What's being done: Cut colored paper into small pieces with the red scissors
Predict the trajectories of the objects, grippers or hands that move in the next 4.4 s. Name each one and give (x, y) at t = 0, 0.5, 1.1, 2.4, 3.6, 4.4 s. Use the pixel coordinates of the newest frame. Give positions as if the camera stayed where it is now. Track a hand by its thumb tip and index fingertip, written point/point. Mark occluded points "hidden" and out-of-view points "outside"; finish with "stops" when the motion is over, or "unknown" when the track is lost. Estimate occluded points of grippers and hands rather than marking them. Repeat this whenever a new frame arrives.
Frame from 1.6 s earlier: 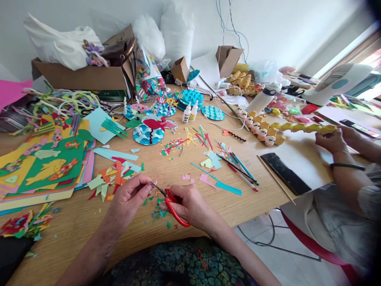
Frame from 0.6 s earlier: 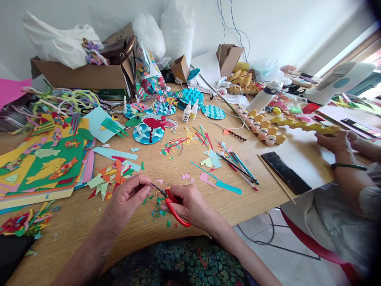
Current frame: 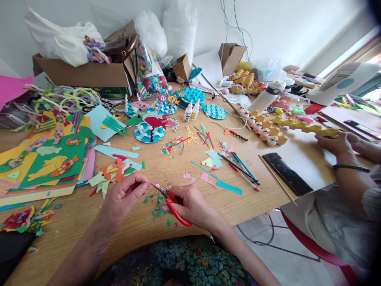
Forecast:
red-handled scissors: (172, 202) (176, 181) (172, 181) (169, 196) (169, 198) (180, 202)
tiny pink paper piece: (149, 184) (157, 189) (161, 188) (153, 177) (149, 179) (167, 149)
left hand: (147, 185)/(149, 188) (155, 186)/(154, 193) (160, 184)/(161, 191) (154, 179)/(156, 179) (148, 179)/(148, 183) (166, 149)/(167, 153)
right hand: (160, 208)/(176, 207) (160, 194)/(168, 188) (159, 186)/(167, 184) (157, 199)/(174, 199) (158, 199)/(174, 202) (176, 204)/(182, 204)

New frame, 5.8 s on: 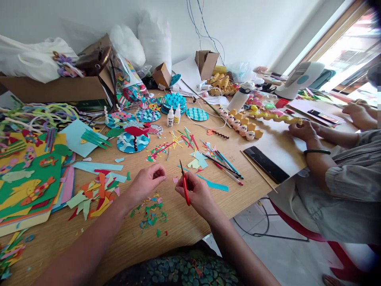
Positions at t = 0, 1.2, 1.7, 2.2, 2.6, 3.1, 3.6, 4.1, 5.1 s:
red-handled scissors: (185, 185) (153, 194) (150, 196) (152, 198) (152, 200) (153, 201) (154, 204) stops
small pink paper piece: (176, 181) (136, 178) (135, 178) (135, 181) (135, 183) (136, 184) (138, 188) (138, 189) (133, 188)
left hand: (166, 176)/(164, 179) (133, 180)/(135, 183) (134, 181)/(137, 183) (134, 183)/(137, 185) (132, 185)/(135, 186) (133, 186)/(136, 186) (134, 190)/(138, 190) (135, 191)/(139, 192) (130, 189)/(132, 190)
right hand: (176, 188)/(179, 188) (143, 195)/(155, 194) (137, 200)/(154, 198) (140, 201)/(157, 201) (139, 203)/(158, 204) (141, 204)/(158, 205) (141, 208)/(158, 207) (142, 209)/(160, 208) (142, 210)/(161, 209)

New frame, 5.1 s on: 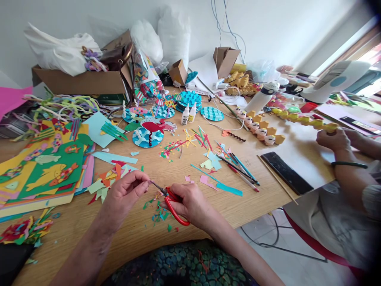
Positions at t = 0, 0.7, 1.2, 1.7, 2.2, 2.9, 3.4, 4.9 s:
red-handled scissors: (171, 201) (170, 202) (170, 202) (171, 203) (171, 203) (179, 197) (195, 189) (205, 182)
small pink paper piece: (149, 182) (150, 184) (150, 184) (151, 184) (150, 185) (155, 170) (163, 154) hidden
left hand: (148, 182)/(149, 183) (149, 185)/(151, 187) (149, 185)/(151, 187) (149, 186)/(152, 187) (150, 187)/(151, 188) (156, 170)/(155, 174) (161, 156)/(162, 158) (185, 174)/(185, 177)
right hand: (158, 204)/(176, 206) (159, 206)/(174, 205) (160, 206)/(174, 207) (159, 207)/(174, 207) (159, 207)/(174, 208) (171, 196)/(182, 202) (188, 183)/(194, 190) (192, 179)/(197, 182)

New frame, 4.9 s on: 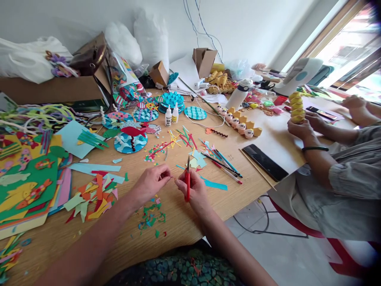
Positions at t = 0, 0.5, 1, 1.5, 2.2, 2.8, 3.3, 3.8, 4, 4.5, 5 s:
red-handled scissors: (188, 182) (169, 183) (163, 184) (160, 185) (155, 193) (151, 201) (152, 202) (152, 205) stops
small pink paper square: (174, 178) (157, 181) (155, 184) (150, 186) (138, 185) (136, 184) (136, 185) (135, 186) (135, 187) stops
left hand: (169, 176)/(170, 179) (153, 186)/(156, 187) (151, 187)/(153, 189) (145, 187)/(145, 189) (136, 187)/(137, 190) (134, 187)/(136, 188) (134, 188)/(137, 189) (133, 189)/(134, 189) (132, 189)/(134, 189) (133, 192)/(135, 191) (134, 193)/(136, 193)
right hand: (175, 181)/(181, 182) (157, 183)/(162, 182) (155, 183)/(159, 185) (148, 185)/(154, 186) (144, 193)/(154, 195) (137, 205)/(154, 202) (139, 206)/(158, 205) (140, 208)/(158, 207) (139, 209)/(159, 208) stops

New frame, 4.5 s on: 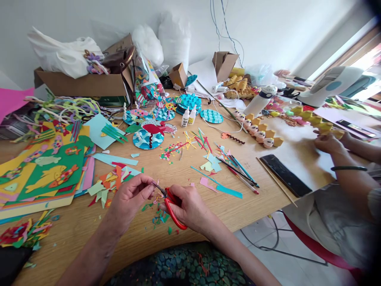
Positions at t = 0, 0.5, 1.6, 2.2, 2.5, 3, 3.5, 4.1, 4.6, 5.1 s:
left hand: (155, 186)/(156, 186) (155, 187)/(157, 188) (155, 189)/(156, 190) (152, 188)/(153, 189) (151, 189)/(154, 189) (152, 191)/(155, 192) (151, 189)/(152, 191) (149, 191)/(153, 193) (151, 192)/(154, 194) (149, 191)/(151, 193)

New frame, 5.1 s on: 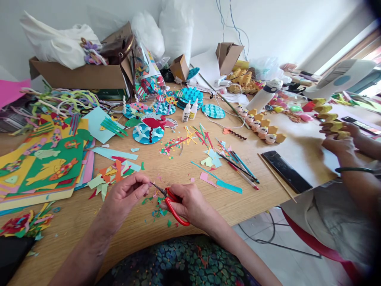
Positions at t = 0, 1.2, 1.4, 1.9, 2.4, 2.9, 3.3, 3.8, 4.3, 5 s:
red-handled scissors: (170, 202) (171, 204) (171, 204) (171, 204) (171, 207) (177, 197) (193, 186) (212, 181) (222, 178) (235, 174)
small pink paper square: (151, 183) (151, 186) (150, 186) (150, 188) (148, 192) (153, 171) (165, 151) (168, 151) hidden hidden
small pink paper scrap: (192, 180) (192, 180) (192, 180) (192, 180) (192, 180) (192, 180) (192, 180) (192, 180) (196, 176) (184, 162)
left hand: (148, 185)/(150, 187) (149, 187)/(151, 191) (149, 187)/(151, 189) (149, 188)/(150, 193) (147, 193)/(147, 199) (154, 171)/(152, 176) (165, 153)/(161, 156) (165, 153)/(167, 156) (196, 179)/(197, 182) (185, 166)/(184, 167)
right hand: (159, 205)/(175, 206) (160, 206)/(176, 207) (159, 207)/(176, 207) (160, 208)/(175, 207) (160, 212)/(177, 210) (170, 198)/(180, 201) (184, 182)/(195, 189) (206, 176)/(202, 183) (224, 170)/(211, 178) (236, 166)/(224, 174)

